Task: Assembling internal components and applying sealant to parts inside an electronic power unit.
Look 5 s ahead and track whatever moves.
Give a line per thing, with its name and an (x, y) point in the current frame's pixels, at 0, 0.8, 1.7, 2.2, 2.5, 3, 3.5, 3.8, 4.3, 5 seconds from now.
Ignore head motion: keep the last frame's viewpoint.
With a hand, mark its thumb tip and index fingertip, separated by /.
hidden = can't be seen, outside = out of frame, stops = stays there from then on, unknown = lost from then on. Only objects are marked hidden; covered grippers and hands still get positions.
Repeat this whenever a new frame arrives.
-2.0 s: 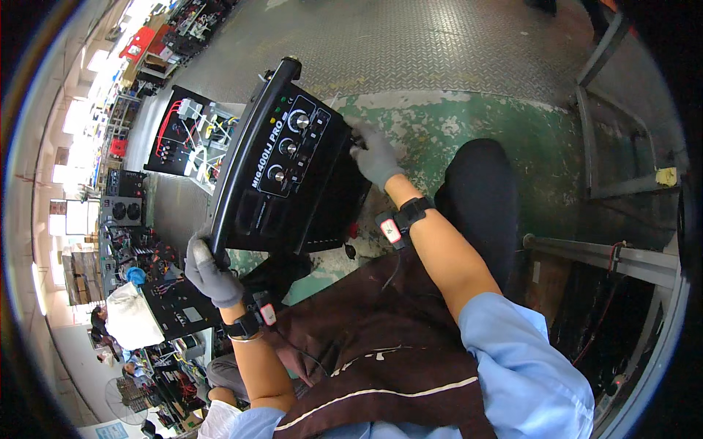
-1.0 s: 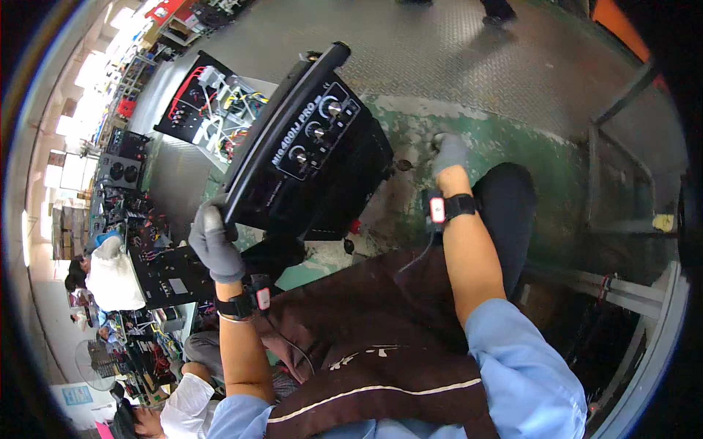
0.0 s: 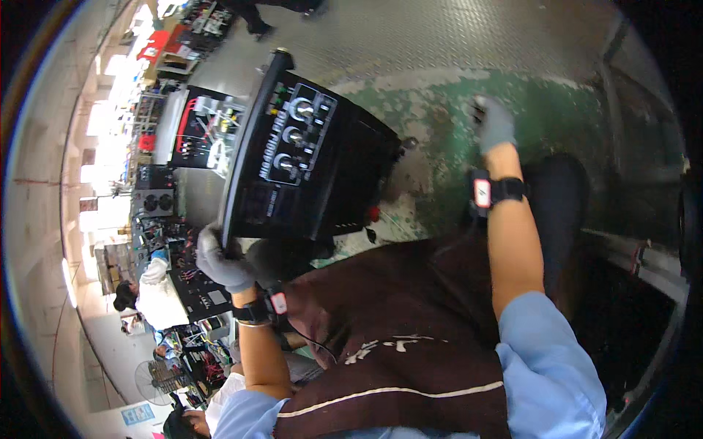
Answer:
black open-chassis MIG welding machine: (286, 154) (271, 164) (277, 179) (277, 185) (271, 188) (265, 193) (266, 192) (257, 207) (265, 205) (256, 208)
left hand: (206, 231)/(222, 223) (201, 282)/(222, 272) (186, 303)/(190, 292) (194, 300)/(193, 290) (191, 307)/(184, 297) (180, 315)/(178, 308) (184, 312)/(184, 306) (184, 306)/(186, 300) (185, 309)/(187, 303) (185, 308)/(189, 305)
right hand: (477, 97)/(472, 92) (384, 133)/(395, 121) (326, 237)/(336, 210) (333, 242)/(333, 219) (337, 239)/(334, 223) (342, 240)/(338, 221) (343, 242)/(337, 222) (361, 231)/(348, 225) (320, 208)/(322, 210) (340, 196)/(332, 199)

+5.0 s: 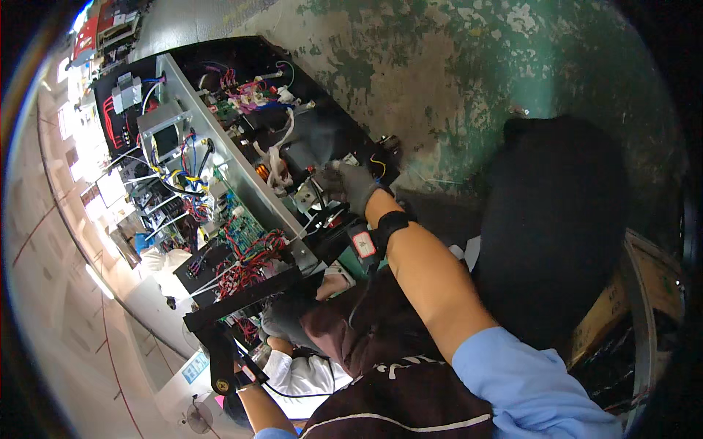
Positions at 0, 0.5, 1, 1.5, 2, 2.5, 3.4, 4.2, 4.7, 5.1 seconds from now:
black open-chassis MIG welding machine: (236, 181) (237, 178) (233, 178) (233, 179) (243, 167) (245, 165) (251, 160) stops
right hand: (335, 162)/(325, 167) (305, 196)/(295, 172) (304, 194)/(294, 171) (309, 199)/(297, 172) (311, 197)/(301, 171) (307, 191)/(301, 165) (401, 159)/(397, 161) (373, 178)/(376, 169) (377, 180)/(377, 168) (371, 178)/(380, 165)

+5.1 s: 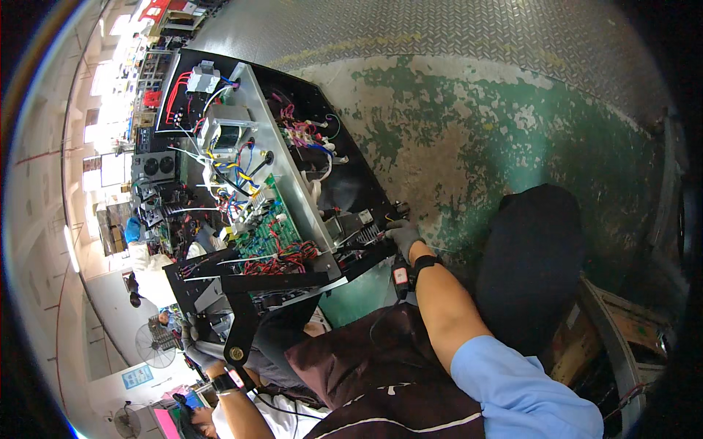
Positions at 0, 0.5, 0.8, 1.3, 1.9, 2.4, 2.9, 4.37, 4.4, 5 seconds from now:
black open-chassis MIG welding machine: (282, 187) (280, 185) (262, 194) (242, 205) (251, 204) (273, 192) (285, 191) (264, 185) (263, 186) (265, 201)
left hand: (182, 326)/(188, 321) (183, 327)/(188, 318) (185, 322)/(192, 312) (185, 318)/(191, 311) (180, 326)/(186, 322) (188, 334)/(191, 334) (190, 340)/(190, 328) (240, 372)/(220, 355) (239, 373)/(219, 355) (159, 253)/(179, 226)
right hand: (380, 234)/(388, 226) (387, 225)/(387, 223) (386, 226)/(385, 228) (386, 233)/(386, 230) (390, 234)/(390, 232) (401, 226)/(401, 224) (417, 230)/(412, 226) unknown

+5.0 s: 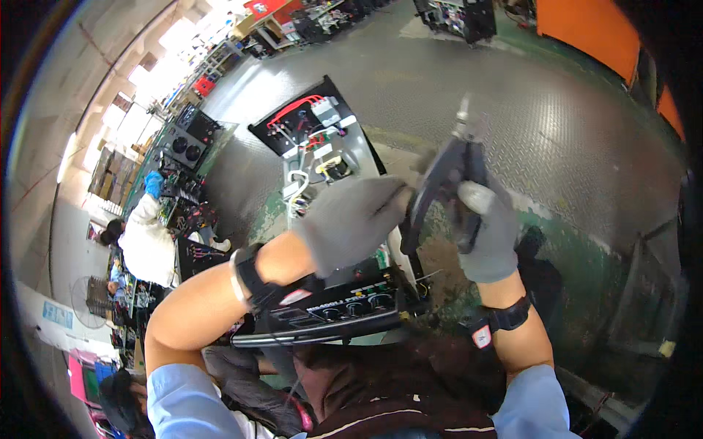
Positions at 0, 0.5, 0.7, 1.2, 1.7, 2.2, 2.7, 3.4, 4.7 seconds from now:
black-handled side cutters: (456, 165) (495, 189) (489, 195) (459, 288) (431, 303) (420, 304) (437, 282) (426, 275) (376, 264)
bunch of white cable tie offcuts: hidden hidden hidden hidden hidden hidden (412, 207) (411, 237) (335, 261)
left hand: (403, 204)/(397, 200) (462, 181)/(460, 193) (475, 215)/(465, 222) (425, 240)/(425, 241) (425, 285)/(420, 286) (424, 279)/(418, 279) (420, 210)/(418, 216) (399, 249)/(406, 249) (328, 270)/(323, 274)
right hand: (470, 191)/(447, 161) (502, 199)/(497, 182) (488, 195)/(475, 183) (473, 313)/(458, 286) (442, 326)/(438, 311) (427, 326)/(426, 301) (443, 299)/(436, 262) (437, 287)/(419, 256) (400, 258)/(362, 249)

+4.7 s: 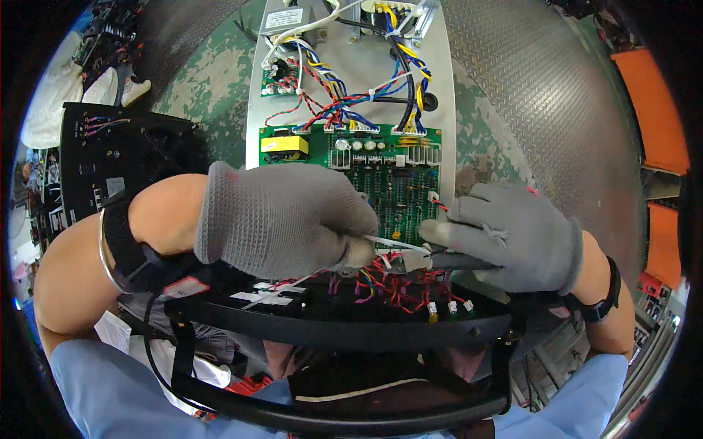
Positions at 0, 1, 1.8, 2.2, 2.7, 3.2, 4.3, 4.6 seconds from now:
black-handled side cutters: (445, 261) (369, 240) (380, 225) (445, 146) (416, 117) (410, 112) (407, 105) (411, 93)
bunch of white cable tie offcuts: (379, 240) (304, 227) (305, 151) (372, 3) (389, 47) (382, 45) (387, 15) outside
left hand: (363, 263)/(341, 256) (293, 253)/(285, 250) (301, 167)/(288, 193) (369, 27)/(365, 25) (413, 80)/(407, 55) (392, 62)/(382, 62) (393, 37)/(388, 63) outside/(289, 16)
right hand: (479, 263)/(433, 225) (422, 227)/(362, 195) (422, 226)/(382, 190) (454, 186)/(455, 119) (429, 156)/(445, 112) (422, 151)/(445, 118) (427, 141)/(437, 116) (434, 121)/(421, 66)

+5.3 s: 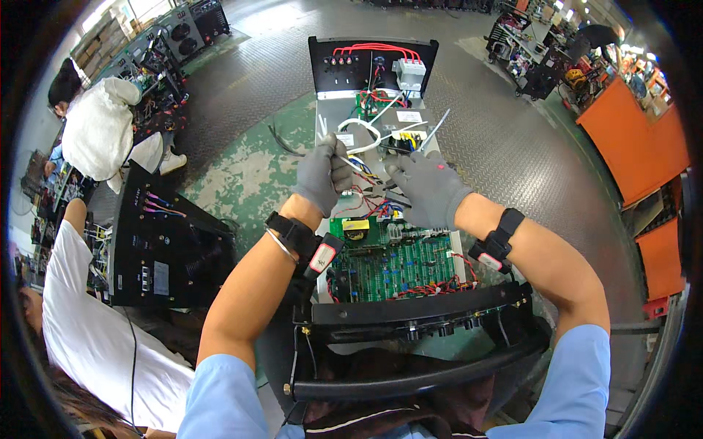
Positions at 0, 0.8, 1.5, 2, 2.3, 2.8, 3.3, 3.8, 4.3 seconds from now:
black open-chassis MIG welding machine: (382, 209) (382, 209) (407, 225) (448, 231) (443, 230) (444, 222) (442, 214) stops
black-handled side cutters: (395, 195) (592, 264) (532, 372) (588, 321) (601, 301) (524, 399) (431, 326) (480, 232) (476, 197)
bunch of white cable tie offcuts: (327, 137) (246, 253) (316, 288) (451, 320) (397, 337) (413, 288) (391, 234) (477, 141) (480, 148)
left hand: (331, 133)/(338, 151) (243, 244)/(269, 271) (320, 296)/(337, 297) (450, 335)/(452, 340) (400, 280)/(416, 287) (412, 241)/(427, 251) (400, 240)/(408, 245) (474, 161)/(464, 153) (477, 161)/(468, 159)
right hand: (410, 208)/(396, 170) (589, 264)/(579, 247) (513, 403)/(515, 363) (576, 332)/(588, 306) (591, 309)/(603, 289) (504, 410)/(521, 382) (440, 326)/(430, 304) (468, 251)/(498, 231) (475, 217)/(495, 202)

